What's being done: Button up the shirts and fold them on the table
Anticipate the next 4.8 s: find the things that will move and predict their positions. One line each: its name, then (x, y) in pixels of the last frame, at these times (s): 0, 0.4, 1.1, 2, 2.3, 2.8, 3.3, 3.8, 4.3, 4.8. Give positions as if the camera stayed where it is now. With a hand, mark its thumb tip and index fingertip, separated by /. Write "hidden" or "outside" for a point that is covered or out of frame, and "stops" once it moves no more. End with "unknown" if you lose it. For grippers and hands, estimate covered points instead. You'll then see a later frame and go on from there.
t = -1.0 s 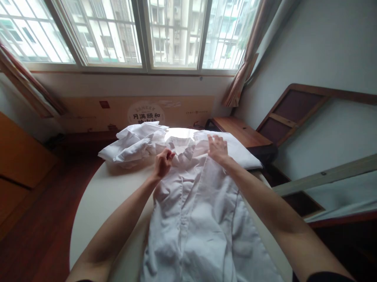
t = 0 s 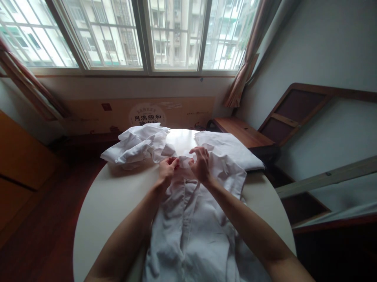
white button-up shirt: (193, 210) (193, 210) (192, 213) (192, 212) (192, 213) (192, 212) (192, 213) (193, 215) (188, 215) (187, 215)
left hand: (180, 158)/(179, 161) (181, 160)/(181, 160) (182, 160)/(182, 161) (183, 162)/(183, 161) (182, 164)/(186, 159) (172, 157)/(169, 148) (186, 170)/(181, 168) (195, 181)/(188, 179) (181, 165)/(179, 163) (183, 165)/(184, 164)
right hand: (191, 159)/(188, 153) (183, 164)/(181, 161) (184, 162)/(183, 161) (185, 162)/(183, 162) (185, 161)/(182, 161) (190, 163)/(189, 162) (192, 156)/(194, 161) (193, 152)/(194, 156) (193, 151)/(193, 156) (195, 160)/(192, 158)

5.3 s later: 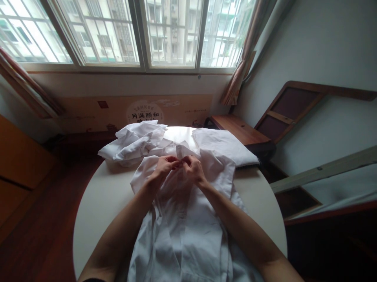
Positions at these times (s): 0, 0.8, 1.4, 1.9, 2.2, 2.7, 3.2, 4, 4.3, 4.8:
white button-up shirt: (184, 208) (184, 209) (183, 209) (185, 213) (184, 213) (184, 215) (184, 216) (180, 216) (177, 203) (181, 202)
left hand: (183, 164)/(181, 164) (181, 164)/(181, 161) (169, 159)/(169, 154) (178, 177)/(179, 177) (179, 176)/(178, 177) (179, 174)/(179, 176) (179, 176)/(182, 176) (164, 163)/(163, 162) (156, 151)/(156, 149) (171, 175)/(165, 177)
right hand: (184, 162)/(181, 163) (181, 161)/(177, 161) (187, 163)/(189, 158) (182, 179)/(181, 177) (180, 175)/(180, 176) (180, 176)/(180, 176) (182, 174)/(187, 173) (180, 223)/(176, 210) (213, 207)/(212, 212) (188, 183)/(189, 180)

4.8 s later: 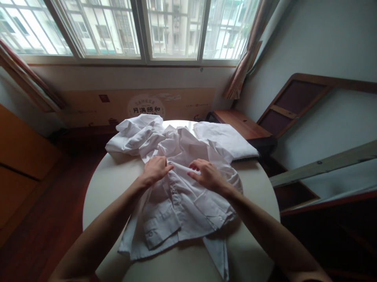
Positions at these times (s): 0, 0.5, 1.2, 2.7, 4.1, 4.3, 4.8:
white button-up shirt: (181, 190) (181, 190) (183, 190) (179, 184) (187, 171) stops
left hand: (172, 166)/(167, 167) (172, 170)/(171, 171) (174, 168)/(171, 171) (157, 161)/(158, 159) (184, 173)/(185, 173) (182, 174)/(183, 175) (185, 171)/(186, 174)
right hand: (188, 173)/(189, 170) (170, 171)/(170, 171) (172, 170)/(172, 173) (181, 183)/(185, 174) (186, 173)/(186, 173) stops

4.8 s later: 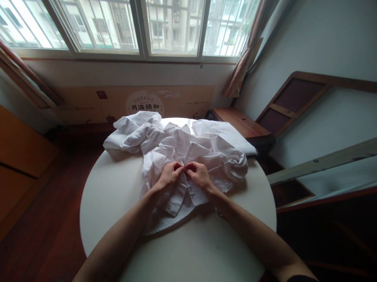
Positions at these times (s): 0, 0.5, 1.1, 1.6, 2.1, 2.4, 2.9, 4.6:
white button-up shirt: (187, 167) (187, 167) (186, 169) (180, 177) (192, 189) (162, 129) hidden (132, 138)
white button-up shirt: (227, 135) (227, 135) (227, 135) (227, 135) (227, 135) (227, 135) (227, 135) (204, 191)
left hand: (184, 168)/(184, 171) (184, 168)/(186, 168) (134, 155)/(129, 157) (168, 179)/(164, 157) (184, 192)/(181, 174) (157, 121)/(152, 110) unknown
right hand: (186, 170)/(184, 169) (186, 168)/(193, 167) (232, 160)/(233, 159) (183, 170)/(186, 152) (174, 176)/(174, 182) (187, 167)/(187, 150) (205, 157)/(206, 149) (213, 164)/(218, 155)

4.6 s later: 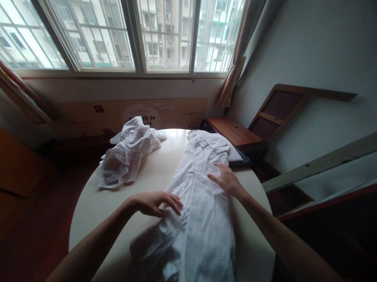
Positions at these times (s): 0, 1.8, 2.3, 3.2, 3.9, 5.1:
white button-up shirt: (197, 204) (174, 208) (178, 213) (179, 214) (179, 209) (179, 209)
left hand: (166, 214)/(180, 210) (166, 173)/(159, 176) (177, 168)/(176, 162) (170, 167)/(170, 165) (175, 163)/(173, 163) (174, 163)/(173, 163)
right hand: (208, 174)/(212, 164) (176, 159)/(177, 162) (180, 180)/(181, 182) (178, 166)/(178, 166) (178, 162)/(177, 161) (176, 162)/(173, 162)

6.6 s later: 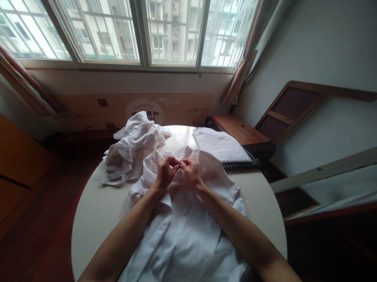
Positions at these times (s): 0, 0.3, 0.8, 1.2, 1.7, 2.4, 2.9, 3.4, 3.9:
left hand: (180, 165)/(177, 164) (179, 166)/(178, 168) (181, 164)/(177, 164) (162, 152)/(154, 158) (164, 151)/(159, 156) (179, 163)/(179, 163) (180, 164)/(180, 164) (180, 164)/(181, 163) (175, 161)/(174, 160)
right hand: (180, 162)/(179, 164) (180, 164)/(180, 165) (183, 163)/(181, 163) (198, 153)/(197, 152) (181, 164)/(179, 163) (186, 159)/(184, 155) (181, 162)/(180, 162) (182, 162)/(181, 163) (185, 159)/(184, 161)

